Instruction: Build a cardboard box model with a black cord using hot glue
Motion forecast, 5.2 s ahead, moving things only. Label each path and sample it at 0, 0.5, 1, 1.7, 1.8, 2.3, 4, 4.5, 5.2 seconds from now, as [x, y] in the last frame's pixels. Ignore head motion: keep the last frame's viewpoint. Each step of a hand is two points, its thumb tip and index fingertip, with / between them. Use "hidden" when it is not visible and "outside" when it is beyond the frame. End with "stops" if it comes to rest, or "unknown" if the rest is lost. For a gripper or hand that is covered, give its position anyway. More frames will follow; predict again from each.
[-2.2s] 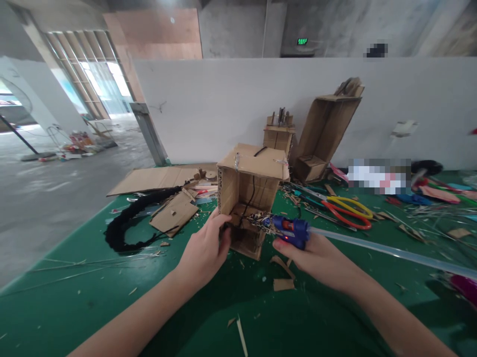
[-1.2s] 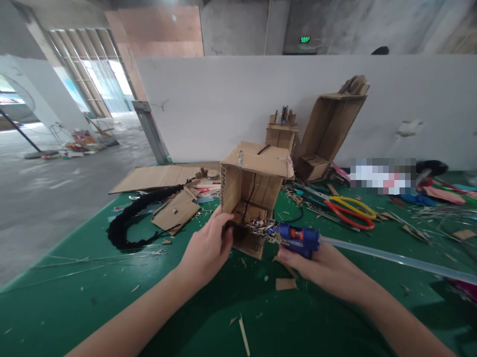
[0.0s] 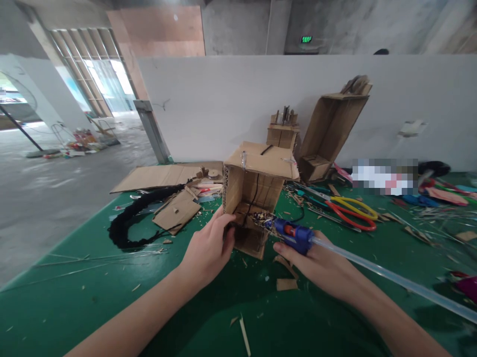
blue hot glue gun: [293, 235] [298, 240] [293, 236] [292, 239] [291, 238] [296, 237] hidden [291, 239] [344, 253]
right hand: [277, 241]/[276, 249] [277, 252]/[279, 258] [276, 242]/[277, 251] [276, 249]/[276, 250] stops

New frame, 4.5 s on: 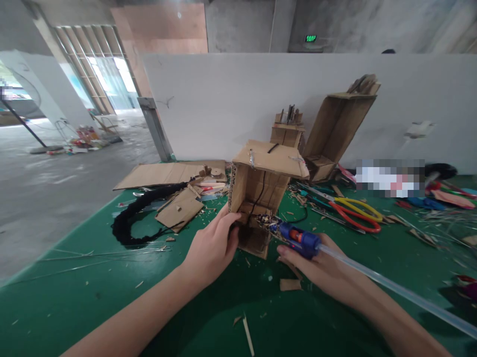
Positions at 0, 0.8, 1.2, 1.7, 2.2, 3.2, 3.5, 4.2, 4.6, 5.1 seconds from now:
blue hot glue gun: [299, 239] [350, 254] [344, 243] stops
small cardboard piece: [291, 285] [291, 285] [291, 285] [290, 237] [271, 234] [266, 241] [266, 241] [264, 244] stops
left hand: [233, 230]/[237, 217] [233, 227]/[237, 210] [237, 224]/[239, 214] [263, 243]/[269, 236] [264, 238]/[270, 235] [265, 245]/[271, 249] [264, 246]/[270, 246] [256, 248]/[262, 252] [261, 248]/[266, 251] [266, 248]/[268, 254]
right hand: [282, 247]/[286, 256] [354, 257]/[336, 247] [314, 264]/[303, 245] [293, 229]/[297, 249] [275, 241]/[266, 239] [274, 245]/[266, 253] [273, 246]/[266, 251] [270, 251]/[267, 255] [272, 250]/[269, 253] [272, 252]/[273, 255]

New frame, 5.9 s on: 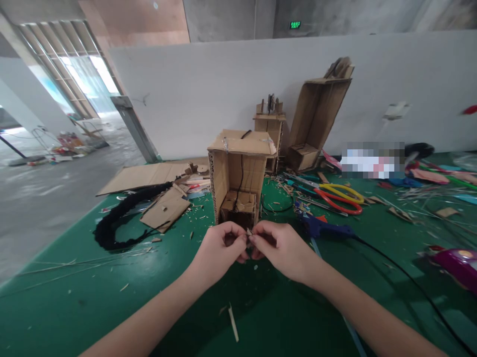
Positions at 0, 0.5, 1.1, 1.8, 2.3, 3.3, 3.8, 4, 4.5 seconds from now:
left hand: [249, 236]/[247, 242] [249, 246]/[247, 251] [251, 235]/[248, 232] [245, 240]/[250, 239] [244, 245]/[246, 247] [247, 246]/[248, 247] [246, 246]/[247, 249] [244, 246]/[249, 248] [250, 234]/[247, 244]

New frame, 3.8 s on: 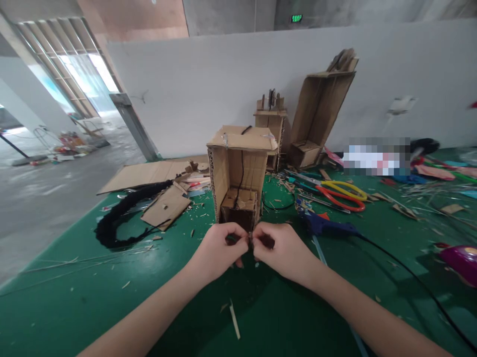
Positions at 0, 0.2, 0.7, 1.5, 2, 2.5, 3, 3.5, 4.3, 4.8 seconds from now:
small cardboard piece: [250, 238] [251, 238] [250, 235] [252, 234] [262, 227] [258, 246] [254, 237] [251, 238] stops
left hand: [247, 244]/[248, 247] [245, 243]/[250, 246] [250, 232]/[248, 242] [254, 234]/[248, 244] [249, 236]/[248, 238] [253, 239]/[253, 246] [250, 235]/[253, 242] [253, 244]/[243, 246] [239, 244]/[248, 244] [238, 248]/[239, 253]
right hand: [257, 243]/[257, 249] [252, 241]/[258, 249] [252, 233]/[254, 243] [253, 236]/[252, 243] [266, 221]/[266, 229] [258, 243]/[261, 251] [257, 244]/[259, 248] [261, 246]/[255, 248] [258, 244]/[259, 249] [253, 251]/[257, 259]

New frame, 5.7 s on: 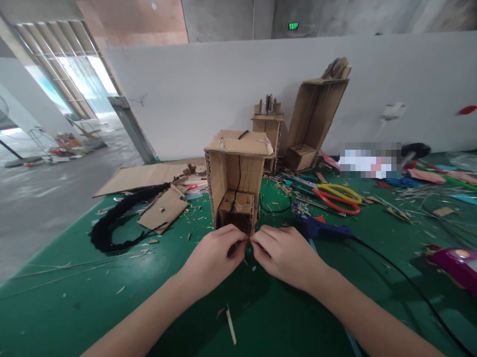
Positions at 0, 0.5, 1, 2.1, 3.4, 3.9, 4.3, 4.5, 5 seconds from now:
small cardboard piece: [250, 238] [251, 233] [249, 226] [229, 202] [232, 206] stops
left hand: [242, 241]/[249, 245] [240, 239]/[242, 242] [210, 206]/[192, 181] [221, 223]/[221, 204] [229, 227]/[232, 219] [228, 221]/[231, 214] [227, 221]/[230, 221] [228, 225]/[228, 225] [225, 222]/[228, 223]
right hand: [257, 243]/[258, 249] [262, 230]/[250, 225] [252, 219]/[251, 218] [239, 202]/[236, 204] [246, 213]/[234, 202] [244, 214]/[234, 208] [245, 213]/[236, 214] [246, 213]/[231, 201] [245, 214]/[235, 215]

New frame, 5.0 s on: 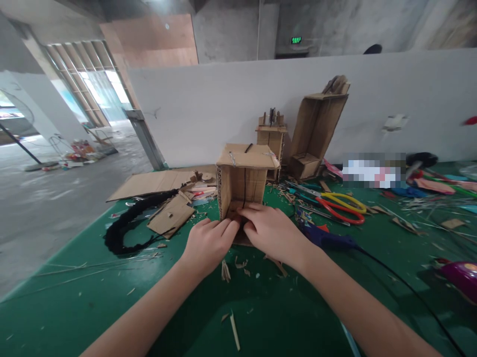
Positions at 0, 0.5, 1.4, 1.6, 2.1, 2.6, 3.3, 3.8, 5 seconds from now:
left hand: [231, 228]/[233, 229] [230, 230]/[231, 230] [223, 223]/[218, 234] [202, 206]/[206, 208] [213, 212]/[208, 219] [238, 232]/[242, 211] [223, 223]/[232, 209] [224, 223]/[235, 215] [223, 227]/[237, 215]
right hand: [249, 221]/[240, 222] [251, 222]/[238, 214] [241, 221]/[240, 219] [239, 221]/[243, 221] [244, 215]/[244, 218] [253, 221]/[251, 202] [245, 232]/[245, 221] [246, 232]/[241, 217] [265, 222]/[246, 210]

